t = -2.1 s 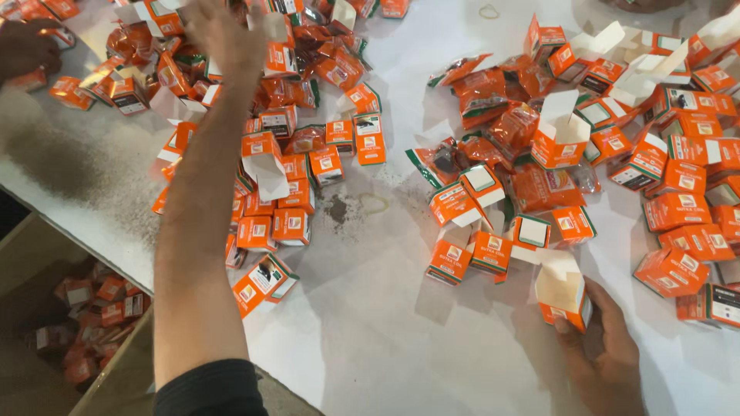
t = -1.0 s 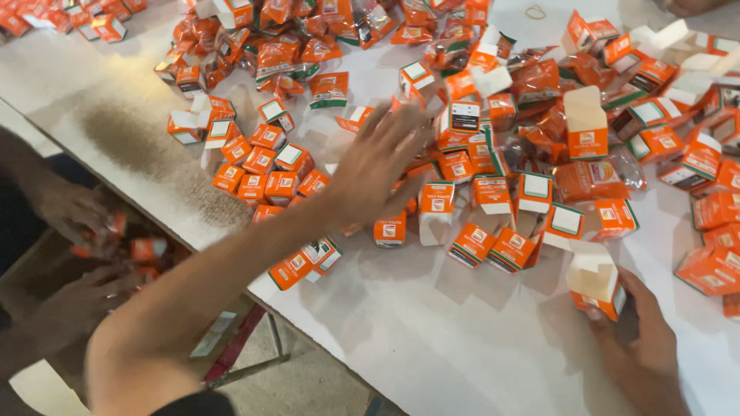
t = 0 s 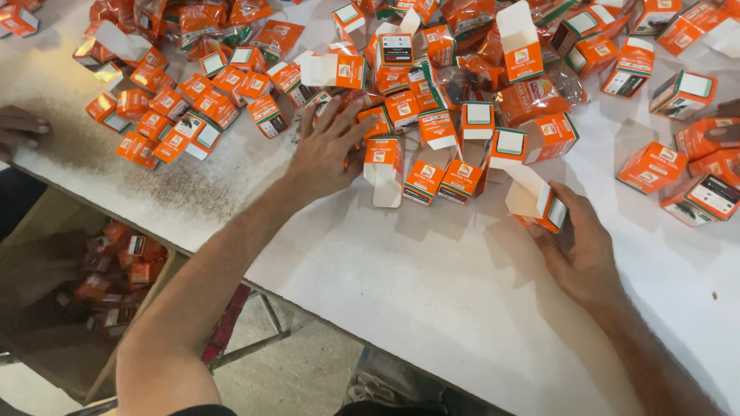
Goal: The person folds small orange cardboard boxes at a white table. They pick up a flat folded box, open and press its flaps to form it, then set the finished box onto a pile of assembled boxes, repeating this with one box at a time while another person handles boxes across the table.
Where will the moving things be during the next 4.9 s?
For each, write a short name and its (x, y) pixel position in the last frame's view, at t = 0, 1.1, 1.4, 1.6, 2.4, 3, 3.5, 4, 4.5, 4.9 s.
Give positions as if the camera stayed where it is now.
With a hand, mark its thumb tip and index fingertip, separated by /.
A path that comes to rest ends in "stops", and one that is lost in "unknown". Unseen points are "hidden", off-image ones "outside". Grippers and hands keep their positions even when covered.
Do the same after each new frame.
small orange cardboard box: (538, 202) (437, 176) (465, 198) (506, 245) (519, 255) (510, 250) (500, 240) (499, 240) (508, 245) (509, 247)
small orange cardboard box: (461, 180) (476, 142) (495, 151) stops
small orange cardboard box: (423, 181) (434, 131) (445, 153) stops
orange and clear plastic pouch: hidden (352, 95) (360, 101) (364, 105) (502, 259) (502, 238) (498, 242) (494, 237) hidden hidden
left hand: (361, 154)/(375, 116) (337, 138)/(346, 123) (366, 110)/(357, 79) (365, 123)/(374, 98) (479, 264)/(506, 245) (507, 238)/(500, 200) (489, 234)/(488, 221) (484, 226)/(489, 229) (494, 253)/(518, 237) (493, 260)/(502, 249)
right hand: (531, 224)/(555, 184) (435, 194)/(435, 155) (459, 228)/(480, 183) (497, 268)/(519, 223) (503, 269)/(520, 235) (496, 268)/(520, 233) (496, 269)/(529, 223) (506, 268)/(515, 238) (500, 269)/(525, 246) (503, 271)/(529, 249)

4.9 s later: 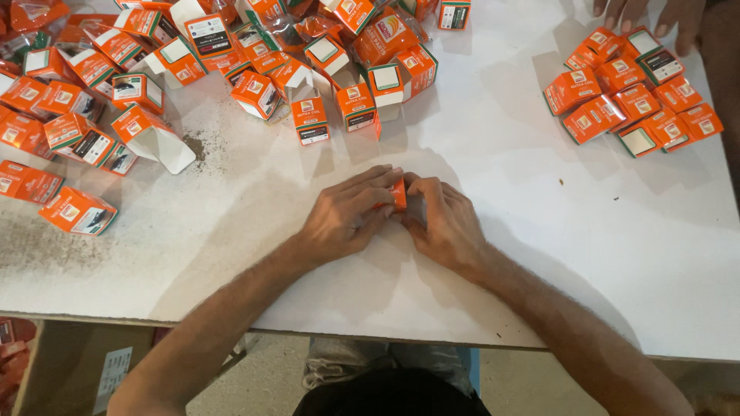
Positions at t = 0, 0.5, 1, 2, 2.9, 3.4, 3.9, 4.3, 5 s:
small orange cardboard box: (398, 194) (394, 199) (537, 63) (552, 37) stops
small orange cardboard box: (356, 106) (356, 106) (351, 107) (427, 192) (405, 173) (405, 178) (407, 181) (409, 180) (550, 68)
small orange cardboard box: (416, 69) (416, 69) (416, 69) (416, 69) (416, 69) (416, 69) (416, 69) (416, 69) (504, 113)
orange and clear plastic pouch: (385, 36) (385, 36) (385, 36) (416, 187) (405, 179) hidden hidden hidden hidden
left hand: (387, 211)/(390, 198) (385, 224)/(391, 206) (379, 132)/(372, 127) (398, 189)/(407, 187) (398, 160)/(399, 154) (404, 171)/(407, 165) (405, 200)/(409, 177) (408, 216)/(406, 196) (475, 141)/(495, 95)
right hand: (403, 218)/(417, 190) (400, 219)/(406, 181) (427, 182)/(452, 122) (410, 202)/(418, 162) (410, 206)/(425, 158) (412, 205)/(416, 181) (418, 205)/(432, 177) (419, 208)/(417, 186) (490, 144)/(482, 134)

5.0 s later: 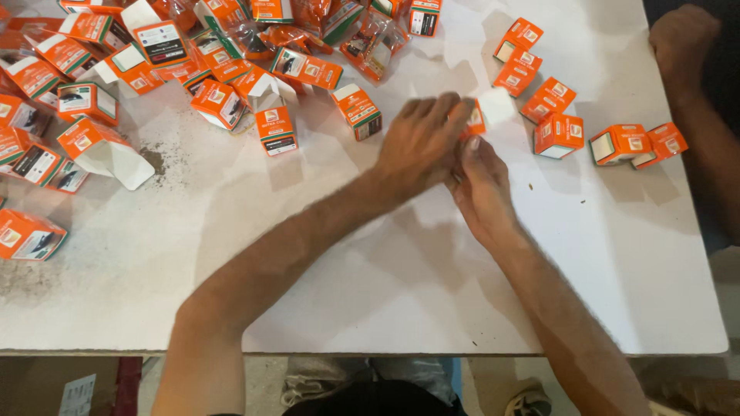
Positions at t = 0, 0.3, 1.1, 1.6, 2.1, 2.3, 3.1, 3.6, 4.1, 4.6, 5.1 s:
small orange cardboard box: (474, 119) (422, 164) (397, 184) (399, 182) (403, 183) (397, 188) (383, 182) (389, 183) (438, 132) (546, 47) (546, 47)
small orange cardboard box: (357, 111) (357, 111) (357, 111) (357, 111) (357, 111) (357, 111) (357, 111) (357, 111) (357, 111) (444, 150) (408, 169)
orange and clear plastic pouch: (373, 44) (383, 32) (397, 185) (398, 185) (401, 182) (396, 186) (380, 186) hidden hidden hidden hidden
orange and clear plastic pouch: hidden hidden hidden hidden hidden hidden hidden hidden (291, 37) (291, 37) (312, 48)
left hand: (447, 146)/(464, 100) (395, 49)/outside (387, 208)/(393, 173) (389, 180)/(395, 164) (392, 173)/(392, 161) (384, 178)/(376, 148) (385, 173)/(390, 162) (385, 196)/(389, 182) (385, 171)/(384, 134) (377, 138)/(416, 92) (308, 60)/(314, 52)
right hand: (462, 150)/(454, 139) (409, 184)/(431, 153) (385, 211)/(395, 175) (385, 209)/(397, 173) (392, 207)/(400, 171) (394, 213)/(400, 166) (392, 206)/(394, 175) (393, 202)/(409, 173) (438, 163)/(449, 121) (445, 150)/(449, 124) (400, 187)/(414, 138)

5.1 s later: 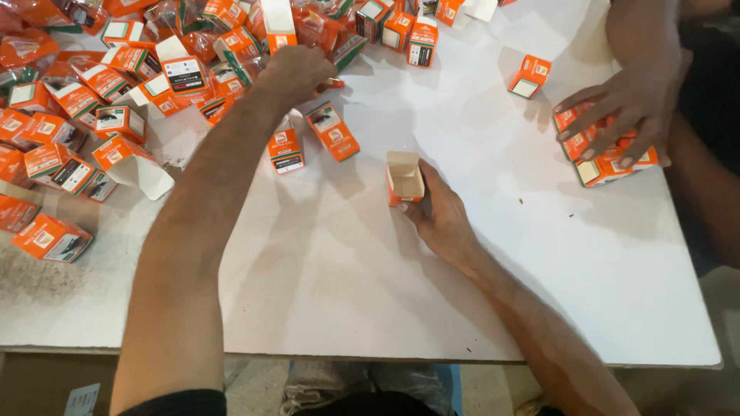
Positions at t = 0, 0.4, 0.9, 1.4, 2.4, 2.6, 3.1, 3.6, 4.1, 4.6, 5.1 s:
small orange cardboard box: (405, 183) (404, 194) (405, 195) (401, 188) (399, 194) (403, 199) (500, 104) (513, 92) stops
small orange cardboard box: (333, 131) (333, 131) (333, 131) (333, 131) (333, 131) (333, 131) (325, 140) (392, 186) (390, 190) (401, 192) (401, 193)
orange and clear plastic pouch: (321, 79) (398, 171) (405, 189) (401, 190) hidden hidden hidden hidden hidden hidden hidden
orange and clear plastic pouch: hidden (266, 71) (266, 71) (266, 71) (266, 71) (266, 71) (266, 71) (270, 75) (266, 43) (397, 186) (399, 191)
left hand: (318, 89)/(324, 82) (379, 179)/(381, 165) (392, 194)/(397, 179) (400, 177)/(394, 175) (395, 203)/(399, 185) (392, 214)/(399, 199) (332, 171)/(334, 126) (268, 61)/(265, 62) (279, 39)/(272, 30) (391, 211)/(393, 176) (389, 184)/(393, 170)
right hand: (400, 203)/(413, 157) (392, 215)/(404, 177) (393, 215)/(402, 174) (398, 213)/(414, 170) (396, 211)/(420, 188) (395, 212)/(415, 187) (414, 188)/(435, 136) (391, 208)/(399, 168) (388, 218)/(397, 175) (387, 218)/(396, 182) (388, 216)/(398, 173)

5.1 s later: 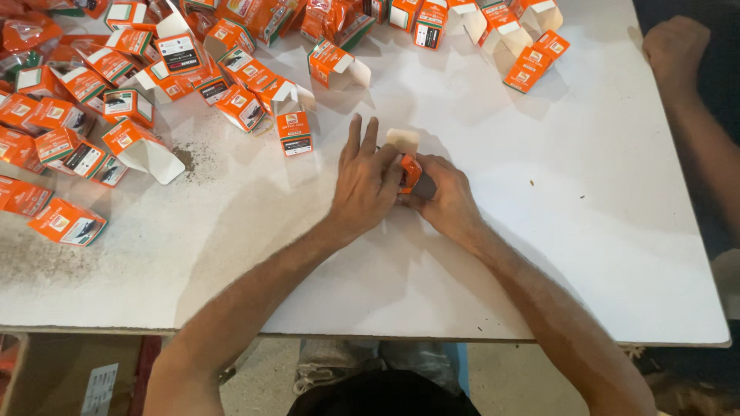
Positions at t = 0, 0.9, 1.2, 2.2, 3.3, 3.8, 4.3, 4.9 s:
small orange cardboard box: (410, 176) (392, 171) (395, 173) (397, 173) (518, 43) stops
small orange cardboard box: (295, 133) (295, 133) (295, 133) (295, 133) (390, 168) (402, 183) (406, 184) (377, 171)
orange and clear plastic pouch: (408, 173) (390, 176) hidden hidden hidden hidden hidden hidden
orange and clear plastic pouch: hidden hidden hidden (322, 31) (359, 131) (378, 181) (403, 182) (373, 166)
left hand: (398, 167)/(401, 153) (391, 160)/(392, 155) (394, 161)/(397, 161) (384, 200)/(402, 181) unknown
right hand: (396, 200)/(406, 156) (406, 201)/(406, 159) (407, 201)/(403, 165) (404, 198)/(404, 184) (392, 197)/(402, 155) (387, 210)/(389, 179) (391, 206)/(392, 171) (392, 206)/(389, 159)

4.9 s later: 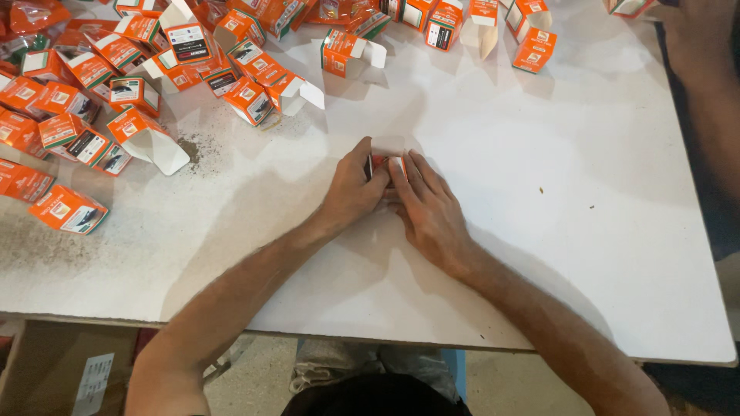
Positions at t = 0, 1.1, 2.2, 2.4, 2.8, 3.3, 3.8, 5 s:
small orange cardboard box: (386, 171) (398, 178) (523, 72) stops
small orange cardboard box: (345, 53) (345, 53) (449, 135) (419, 154) (413, 163) (407, 182) (403, 176) (396, 178)
orange and clear plastic pouch: (368, 22) (368, 22) (368, 22) (372, 20) (368, 106) (397, 183) (403, 171) hidden
left hand: (385, 164)/(387, 156) (393, 191)/(394, 176) (427, 67)/(422, 69) (392, 39)/(380, 0) (371, 127)/(369, 107) (387, 201)/(394, 169) (391, 174)/(387, 150) (381, 194)/(395, 171)
right hand: (398, 207)/(398, 160) (406, 201)/(414, 170) (428, 164)/(446, 133) (412, 179)/(431, 138) (404, 190)/(418, 153) (398, 202)/(406, 165) (394, 204)/(407, 163) (399, 197)/(417, 168)

